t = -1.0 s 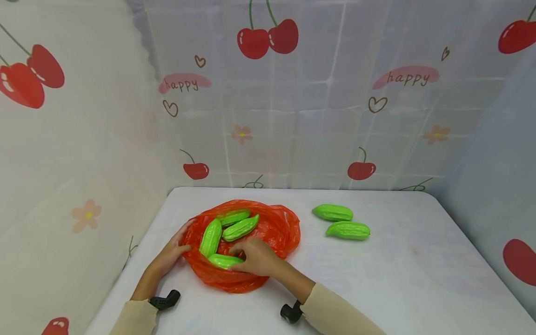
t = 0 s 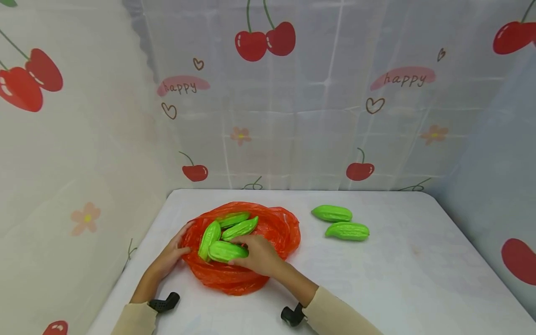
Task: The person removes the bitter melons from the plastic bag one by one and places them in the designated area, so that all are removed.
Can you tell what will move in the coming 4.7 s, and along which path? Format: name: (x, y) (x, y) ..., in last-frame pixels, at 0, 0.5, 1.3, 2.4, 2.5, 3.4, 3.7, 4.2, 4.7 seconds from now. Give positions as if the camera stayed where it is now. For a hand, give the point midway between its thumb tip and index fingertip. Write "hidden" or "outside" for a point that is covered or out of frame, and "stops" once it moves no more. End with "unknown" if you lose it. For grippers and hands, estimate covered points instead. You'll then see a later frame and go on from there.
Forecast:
green bitter melon: (228, 251) (237, 242) (256, 230) (279, 218) (281, 217) (303, 207) (312, 204) (325, 201) (338, 199)
right hand: (231, 253) (238, 244) (258, 231) (281, 218) (284, 217) (306, 206) (314, 203) (328, 199) (342, 198)

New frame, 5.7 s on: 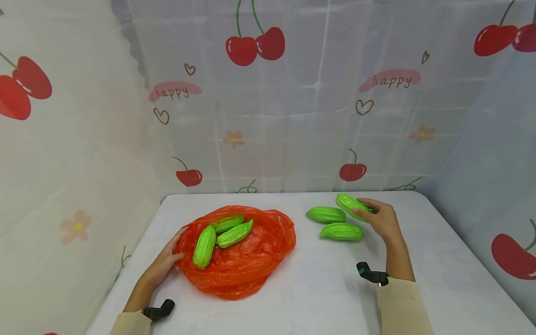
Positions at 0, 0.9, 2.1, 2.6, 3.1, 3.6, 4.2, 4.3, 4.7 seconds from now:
green bitter melon: (354, 207) (362, 216) (358, 224) stops
right hand: (359, 204) (367, 213) (369, 212) (369, 198) (356, 193) (346, 194) (335, 194) (333, 194) (321, 197)

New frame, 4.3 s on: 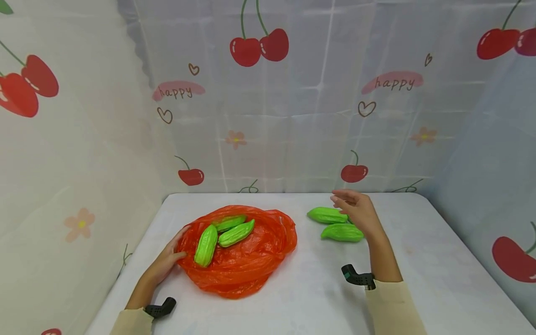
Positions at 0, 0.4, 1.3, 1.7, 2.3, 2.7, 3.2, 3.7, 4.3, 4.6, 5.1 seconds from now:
right hand: (335, 194) (323, 198) (277, 218) (252, 229) (222, 240) (213, 242) (208, 245) (207, 248) (209, 247) (210, 246) (212, 242)

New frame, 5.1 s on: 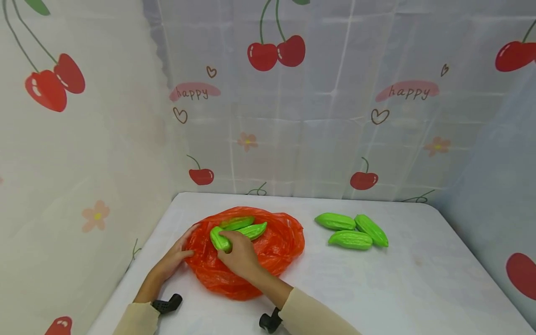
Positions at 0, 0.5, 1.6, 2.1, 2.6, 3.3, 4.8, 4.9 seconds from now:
green bitter melon: (220, 240) (224, 239) (241, 241) (260, 243) (284, 243) (311, 247) (337, 251) (338, 252)
right hand: (221, 241) (223, 241) (246, 240) (267, 241) (291, 243) (318, 248) (343, 251) (343, 250)

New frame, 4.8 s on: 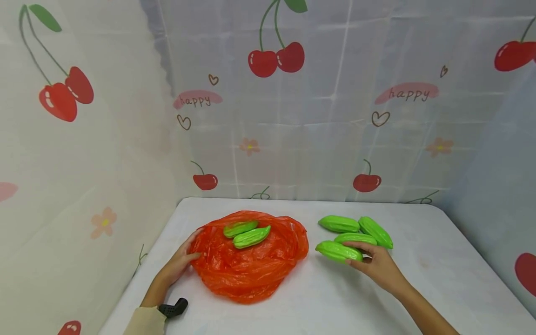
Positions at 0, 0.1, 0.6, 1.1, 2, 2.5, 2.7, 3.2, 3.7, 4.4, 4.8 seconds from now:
right hand: (346, 253) (346, 252) (345, 253) (346, 253) (350, 256) (349, 254) (345, 252) (330, 251) (312, 248) (290, 245) (284, 243)

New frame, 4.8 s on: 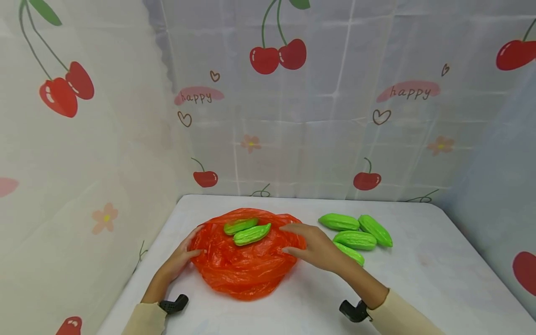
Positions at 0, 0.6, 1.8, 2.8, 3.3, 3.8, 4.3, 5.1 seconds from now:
right hand: (285, 240) (277, 233) (262, 227) (259, 233) (259, 233) (259, 235) (261, 233) (267, 234)

